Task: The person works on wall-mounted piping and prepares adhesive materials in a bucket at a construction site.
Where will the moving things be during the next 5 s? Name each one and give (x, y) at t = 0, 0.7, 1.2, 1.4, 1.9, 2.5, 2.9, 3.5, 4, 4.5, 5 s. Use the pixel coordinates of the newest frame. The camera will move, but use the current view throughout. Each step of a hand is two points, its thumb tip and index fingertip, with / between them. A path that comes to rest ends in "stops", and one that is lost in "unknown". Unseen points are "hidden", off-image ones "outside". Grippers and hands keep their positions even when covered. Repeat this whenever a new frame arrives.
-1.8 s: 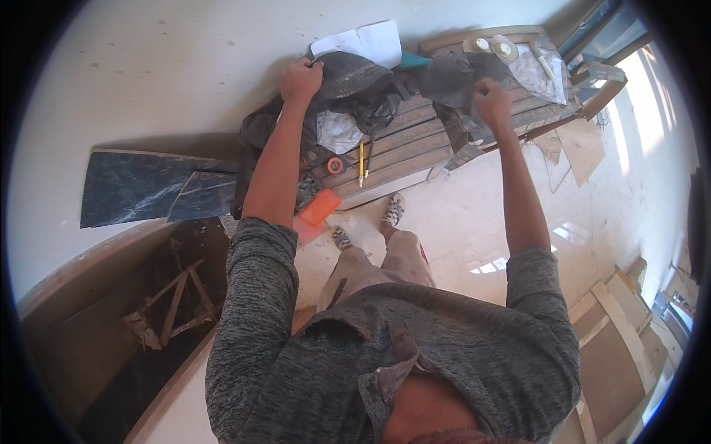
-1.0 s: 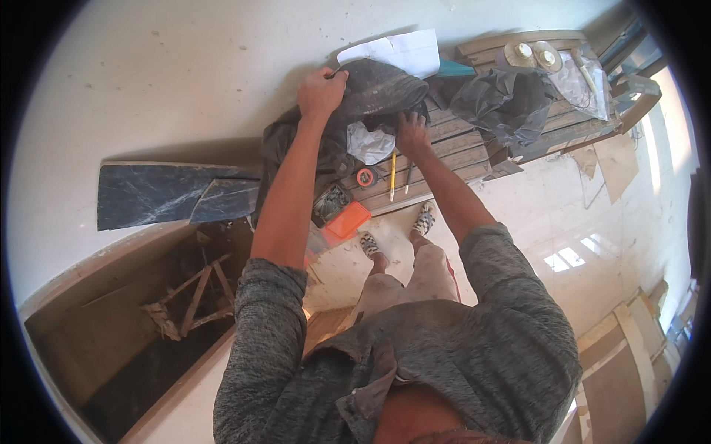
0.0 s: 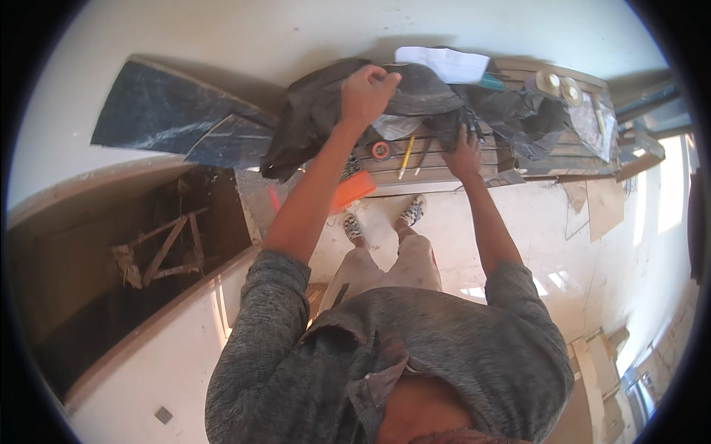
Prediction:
short white pipe with grey elbow fitting: hidden (241, 246) (240, 315) (242, 321) (207, 289) (172, 270) (160, 262) (153, 271) (177, 295) (191, 310) (192, 335)
left hand: (396, 78)/(385, 80) (203, 223)/(223, 219) (214, 300)/(222, 296) (218, 304)/(226, 304) (188, 275)/(195, 271) (159, 259)/(165, 257) (149, 253)/(153, 251) (147, 271)/(149, 270) (176, 302)/(178, 302) (195, 320)/(198, 320) (193, 343)/(196, 343)
right hand: (444, 151)/(464, 124) (383, 215)/(386, 200) (258, 282)/(256, 268) (242, 291)/(240, 280) (195, 272)/(197, 267) (163, 255)/(168, 252) (149, 249)/(154, 246) (137, 245)/(140, 242) (154, 284)/(156, 282) (165, 310)/(167, 308) (166, 318)/(167, 316)

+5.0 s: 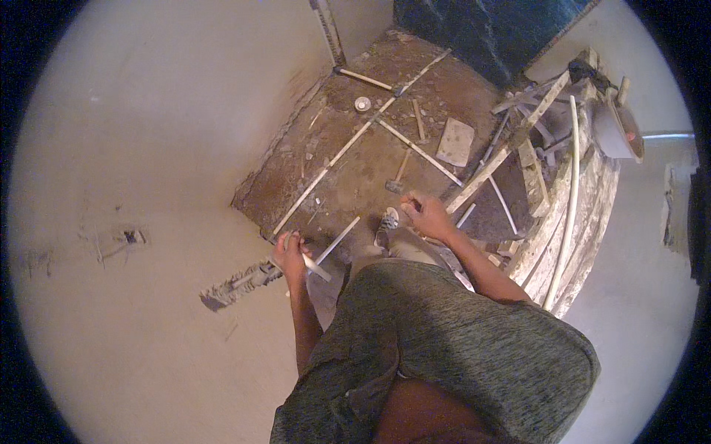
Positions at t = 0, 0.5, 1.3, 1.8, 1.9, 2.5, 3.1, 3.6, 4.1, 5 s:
short white pipe with grey elbow fitting: (311, 263) (332, 186) (370, 92) (390, 85) (396, 88) (418, 92) (439, 92) (452, 94) (462, 98) (552, 82)
left hand: (295, 234)/(293, 232) (337, 150)/(333, 147) (392, 77)/(390, 77) (418, 82)/(420, 86) (425, 87)/(426, 92) (447, 100)/(446, 104) (468, 99)/(463, 100) (480, 100)/(476, 101) (492, 103)/(490, 103) (568, 89)/(566, 89)
right hand: (404, 207)/(407, 204) (474, 180)/(479, 178) (469, 131)/(475, 134) (440, 105)/(448, 109) (443, 102)/(452, 107) (467, 110)/(475, 116) (521, 122)/(525, 126) (496, 107)/(497, 108) (553, 133)/(551, 135) (651, 224)/(651, 228)

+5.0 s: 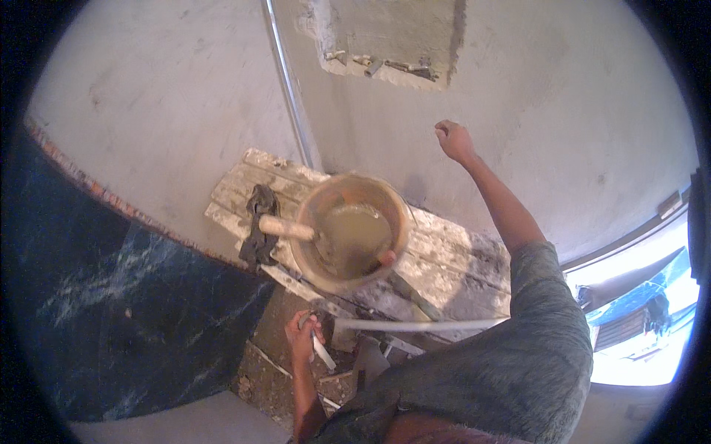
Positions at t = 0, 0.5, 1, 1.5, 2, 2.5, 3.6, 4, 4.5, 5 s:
short white pipe with grey elbow fitting: (318, 345) (323, 325) hidden hidden hidden (324, 306) outside outside outside outside
pliers with black and yellow handles: (409, 69) (409, 69) (409, 69) (403, 68) (399, 74) (437, 79) (348, 437) outside outside outside
left hand: (314, 316)/(312, 313) (317, 294)/(317, 289) (320, 299)/(322, 297) (319, 297)/(322, 296) (314, 302)/(318, 299) (313, 274)/(312, 269) outside/(296, 437) outside outside outside
right hand: (439, 131)/(439, 126) (422, 86)/(424, 80) (422, 75)/(424, 76) (424, 77)/(427, 71) (409, 77)/(419, 81) (440, 98)/(440, 106) (380, 411)/(354, 412) outside outside outside

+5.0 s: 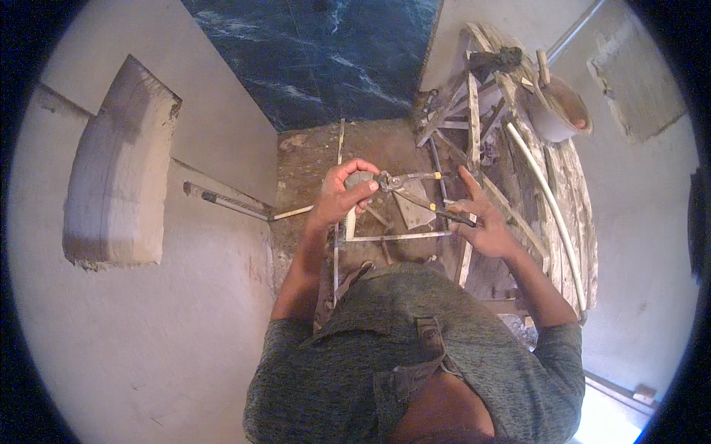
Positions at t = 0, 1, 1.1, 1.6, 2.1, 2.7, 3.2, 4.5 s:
short white pipe with grey elbow fitting: (352, 204) (383, 225) (383, 230) (367, 273) (358, 268) (355, 258) (352, 231) (339, 246)
pliers with black and yellow handles: (429, 191) (436, 244) (433, 247) (409, 271) (394, 264) (390, 246) (402, 246) (387, 252)
left hand: (376, 182)/(376, 174) (409, 239)/(402, 222) (406, 245)/(400, 229) (398, 268)/(390, 255) (389, 260)/(379, 250) (382, 224)/(377, 234) (387, 208)/(383, 207) (373, 228)/(366, 228)
right hand: (456, 228)/(451, 211) (452, 272)/(451, 258) (450, 276)/(449, 263) (414, 290)/(410, 288) (392, 272)/(388, 269) (388, 253)/(391, 252) (396, 238)/(389, 246) (375, 273)/(397, 231)

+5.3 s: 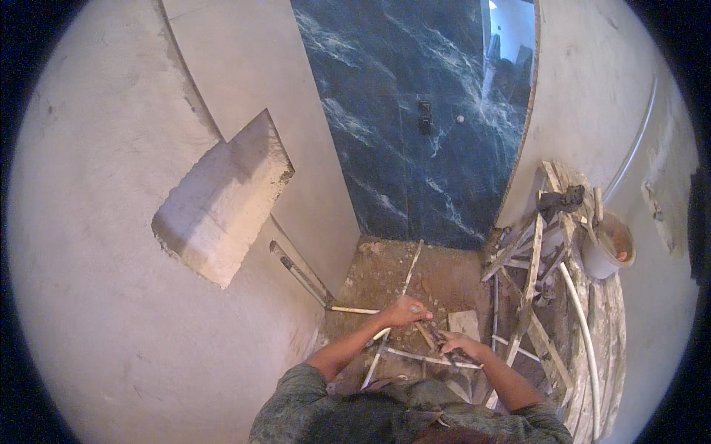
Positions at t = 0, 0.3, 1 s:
short white pipe with grey elbow fitting: (386, 330) (409, 309) (405, 334)
pliers with black and yellow handles: (440, 339) (453, 336) (461, 329)
left hand: (430, 317)/(421, 315) (437, 310)/(436, 307) (439, 321)/(432, 320)
right hand: (444, 351)/(432, 337) (472, 331)/(432, 335) (472, 333)/(466, 314)

